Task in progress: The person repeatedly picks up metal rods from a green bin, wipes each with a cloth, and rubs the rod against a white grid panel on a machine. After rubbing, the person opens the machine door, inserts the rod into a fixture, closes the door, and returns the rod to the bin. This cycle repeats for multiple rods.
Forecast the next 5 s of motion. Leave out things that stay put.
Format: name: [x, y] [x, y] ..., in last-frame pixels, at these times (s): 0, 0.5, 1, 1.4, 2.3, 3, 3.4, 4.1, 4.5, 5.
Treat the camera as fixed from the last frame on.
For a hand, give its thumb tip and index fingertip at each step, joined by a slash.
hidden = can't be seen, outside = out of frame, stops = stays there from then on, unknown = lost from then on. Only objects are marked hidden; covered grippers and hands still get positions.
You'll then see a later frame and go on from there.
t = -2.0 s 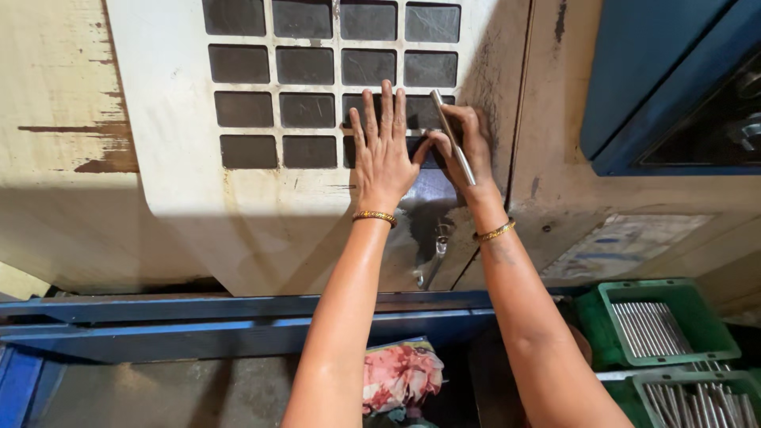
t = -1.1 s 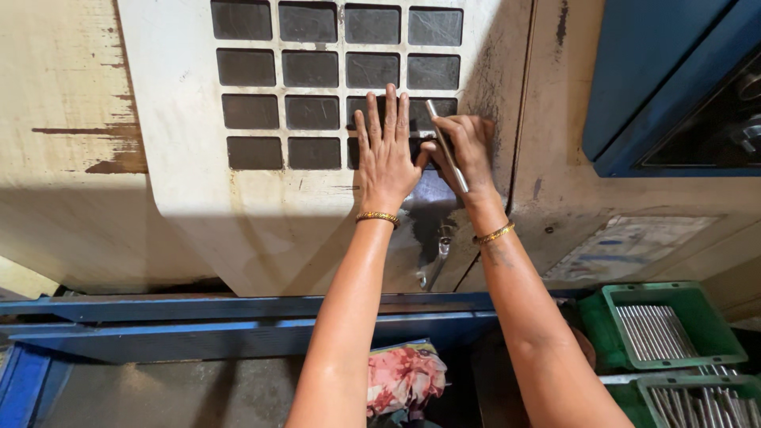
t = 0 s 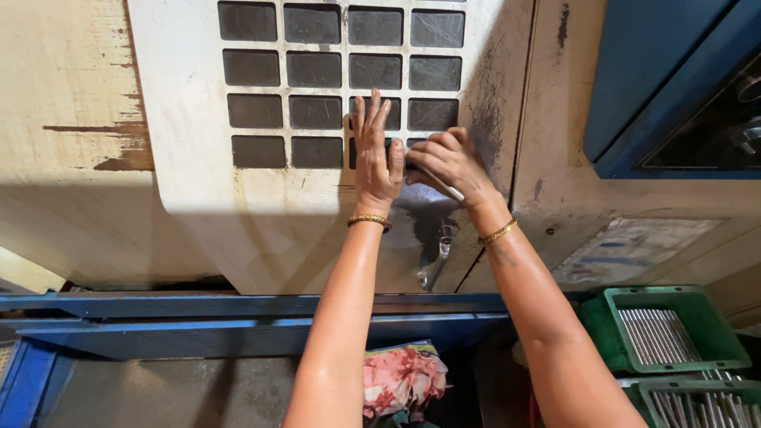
steel rod: [435, 176] [437, 157] [430, 160] [443, 158] [445, 156] [444, 156] [447, 152] [451, 168] [445, 158] [441, 157]
right hand: [407, 183]/[406, 153] [415, 159]/[422, 136] [411, 168]/[410, 141] [415, 163]/[425, 137] [421, 164]/[432, 140] [420, 165]/[428, 137] [423, 156]/[436, 131] [427, 163]/[440, 157] [419, 167]/[432, 141] [420, 167]/[428, 142]

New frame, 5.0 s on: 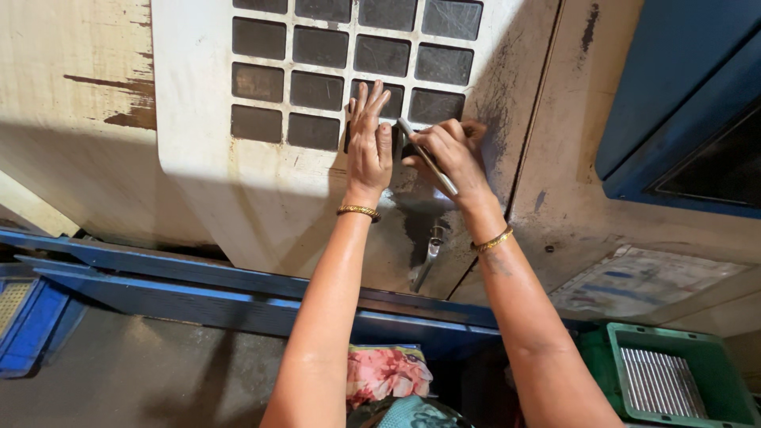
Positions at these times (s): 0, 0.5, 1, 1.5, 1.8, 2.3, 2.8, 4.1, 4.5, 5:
steel rod: [427, 157] [420, 146] [427, 161] [431, 157] [439, 147] [427, 160] [433, 163] [449, 152] [468, 236] [479, 264]
right hand: [404, 165]/[414, 139] [407, 154]/[404, 127] [404, 165]/[410, 142] [406, 155]/[414, 137] [414, 145]/[427, 126] [402, 168]/[410, 145] [401, 159]/[407, 135] [427, 144]/[436, 124] [472, 229]/[455, 213] [510, 253]/[488, 234]

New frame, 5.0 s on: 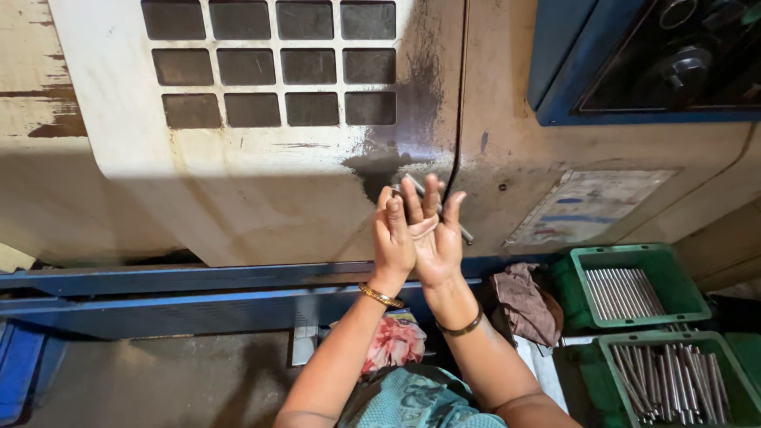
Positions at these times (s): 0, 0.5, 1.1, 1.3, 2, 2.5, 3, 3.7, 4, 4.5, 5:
steel rod: [438, 209] [470, 180] [405, 214] [400, 232] [455, 217] [421, 239] [406, 274] [400, 256] [445, 219] [462, 191] [454, 178]
left hand: [392, 201]/[407, 203] [405, 234]/[420, 180] [347, 192]/[413, 161] [350, 183]/[396, 147] [350, 189]/[415, 168] [310, 196]/[381, 175] [244, 175]/[304, 137] [308, 170]/[369, 144] [364, 168]/[398, 151] [438, 231]/[441, 217] [417, 225]/[425, 218]
right hand: [464, 194]/[440, 179] [496, 172]/[467, 148] [380, 246]/[374, 181] [384, 249]/[369, 196] [483, 220]/[419, 189] [418, 254]/[394, 213] [379, 292]/[374, 271] [378, 286]/[372, 249] [425, 242]/[423, 213] [489, 169]/[447, 174] [471, 166]/[468, 133]

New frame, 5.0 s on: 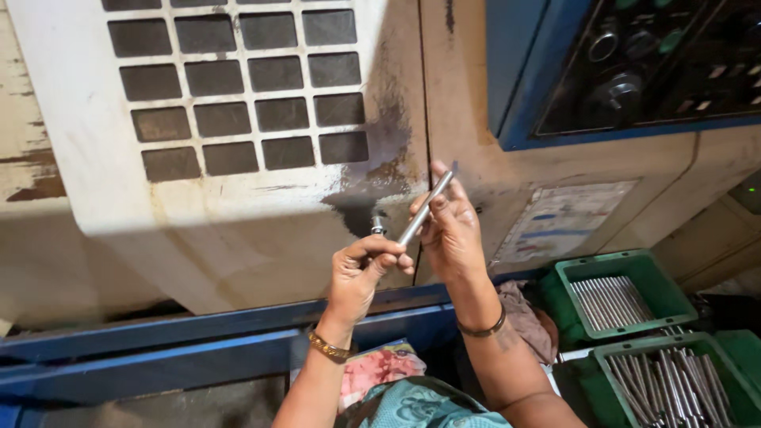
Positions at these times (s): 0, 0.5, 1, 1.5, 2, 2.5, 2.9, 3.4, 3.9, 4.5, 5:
steel rod: [424, 209] [423, 217] [418, 220] [434, 219] [427, 222] [367, 258] [354, 277] [377, 270] [388, 269] [406, 275] [464, 184]
left hand: [393, 258]/[400, 250] [373, 258]/[378, 252] [383, 264]/[382, 258] [397, 264]/[387, 262] [368, 245]/[375, 243] [221, 223]/[275, 178] [221, 215]/[294, 167] [256, 220]/[329, 182] [279, 221]/[347, 187] [308, 213]/[373, 186] [313, 207]/[362, 191]
right hand: [439, 196]/[435, 165] [434, 203]/[462, 165] [430, 202]/[438, 170] [447, 206]/[471, 166] [423, 220]/[454, 174] [366, 250]/[353, 252] [341, 280]/[329, 277] [363, 274]/[350, 262] [376, 272]/[367, 266] [394, 271]/[387, 272] [459, 189]/[457, 171]

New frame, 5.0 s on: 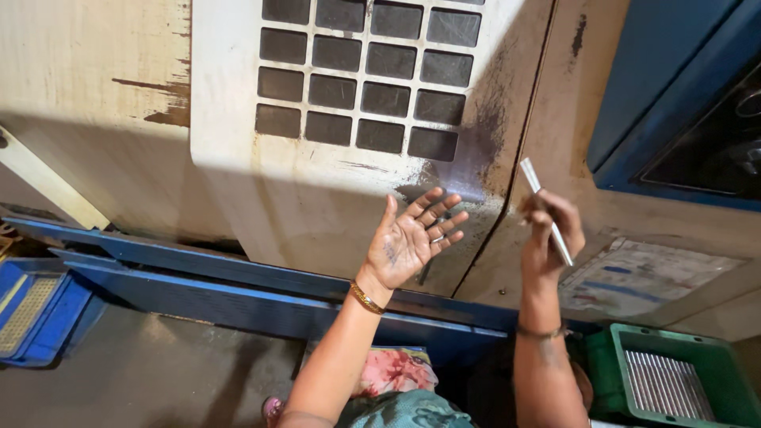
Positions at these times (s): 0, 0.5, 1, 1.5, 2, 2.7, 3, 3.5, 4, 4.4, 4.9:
steel rod: [546, 212] [522, 186] [513, 186] [511, 186] [508, 190] [522, 193] [522, 194] [517, 195] [477, 175] [390, 157] [357, 149]
white sliding machine door with grid window: [360, 77] [360, 77] [360, 77] [360, 77] [360, 77] [312, 75] [264, 65] [171, 51] [149, 45] [157, 43] [157, 43]
left hand: [389, 194]/[440, 191] [390, 188]/[439, 186] [385, 192]/[428, 190] [434, 231]/[433, 222] [457, 237]/[449, 243] [410, 227]/[401, 235] [365, 216]/[357, 227] [278, 197]/[272, 207] [287, 163]/[251, 142] [312, 121]/[290, 79] [310, 119]/[290, 78]
right hand: [539, 216]/[541, 197] [500, 188]/[522, 171] [492, 189]/[513, 172] [487, 185]/[510, 172] [488, 188]/[500, 170] [500, 189]/[516, 171] [504, 191]/[520, 174] [503, 193]/[516, 178] [474, 152]/[460, 147] [393, 118]/[381, 118] [369, 116]/[362, 110]

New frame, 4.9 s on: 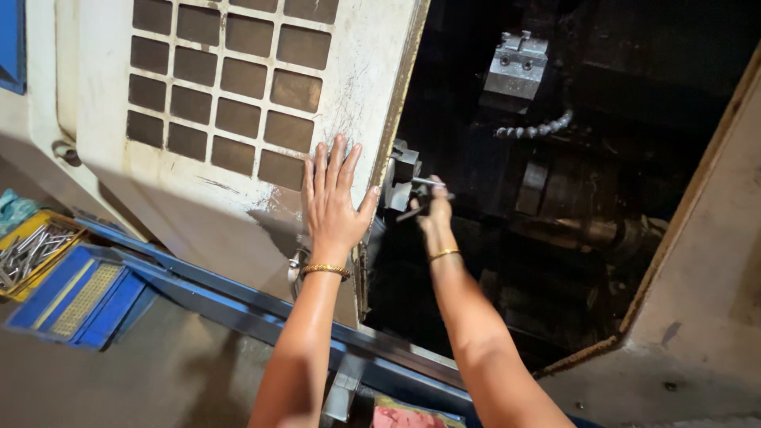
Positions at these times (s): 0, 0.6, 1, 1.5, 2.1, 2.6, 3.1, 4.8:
steel rod: [421, 208] [427, 201] [429, 184] [423, 183] [425, 181] [424, 182] [422, 195] hidden
steel rod: [427, 182] [439, 188] [454, 201] [415, 197] [414, 196] [413, 201] [506, 270] hidden
white sliding machine door with grid window: [216, 92] [216, 92] [216, 92] [216, 92] [216, 92] [216, 92] [216, 92] [447, 152]
left hand: [375, 190]/[357, 143] [374, 189]/[357, 144] [374, 189]/[357, 143] [374, 188]/[356, 143] [374, 189]/[356, 144] [371, 192]/[354, 147] [338, 242]/[328, 202] [512, 368]/[503, 350]
right hand: [440, 171]/[433, 162] [461, 168]/[437, 177] [437, 180]/[453, 180] [394, 193]/[441, 172] [395, 194]/[443, 173] [395, 207]/[437, 181] [507, 266]/[497, 265] outside

